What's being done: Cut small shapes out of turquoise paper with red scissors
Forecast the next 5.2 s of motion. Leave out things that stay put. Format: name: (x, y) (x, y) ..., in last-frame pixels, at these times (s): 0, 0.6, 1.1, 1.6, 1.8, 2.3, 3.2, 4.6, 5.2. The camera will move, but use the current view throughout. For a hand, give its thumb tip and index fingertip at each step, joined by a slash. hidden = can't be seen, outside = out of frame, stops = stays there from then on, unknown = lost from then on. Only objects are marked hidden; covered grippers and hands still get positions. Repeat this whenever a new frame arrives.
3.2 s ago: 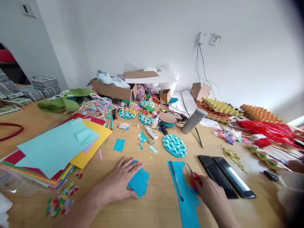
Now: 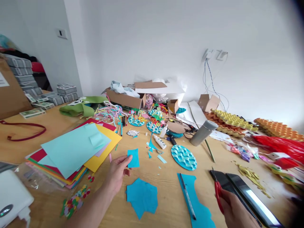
red-handled scissors: (187, 186) (151, 167) (149, 171) (143, 177) stops
left hand: (133, 157)/(132, 162) (138, 160)/(136, 165) (135, 157)/(132, 161) (138, 160)/(136, 165) (139, 161)/(137, 167) (138, 163)/(135, 171) stops

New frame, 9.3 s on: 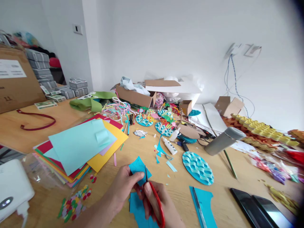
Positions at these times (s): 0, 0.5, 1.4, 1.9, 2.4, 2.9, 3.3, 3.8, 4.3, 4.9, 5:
small turquoise paper rectangle: (140, 170) (140, 170) (140, 170) (140, 172) (140, 174) stops

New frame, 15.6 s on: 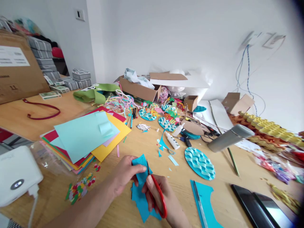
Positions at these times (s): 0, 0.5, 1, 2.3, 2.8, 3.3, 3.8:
small turquoise paper rectangle: (142, 169) (142, 169) (142, 168) (142, 168) (143, 165) (145, 159) (147, 157)
left hand: (148, 168)/(142, 173) (148, 168)/(142, 172) (148, 167)/(142, 171) (149, 167)/(143, 171) (151, 171)/(146, 175) (149, 166)/(144, 168) (145, 160)/(145, 162)

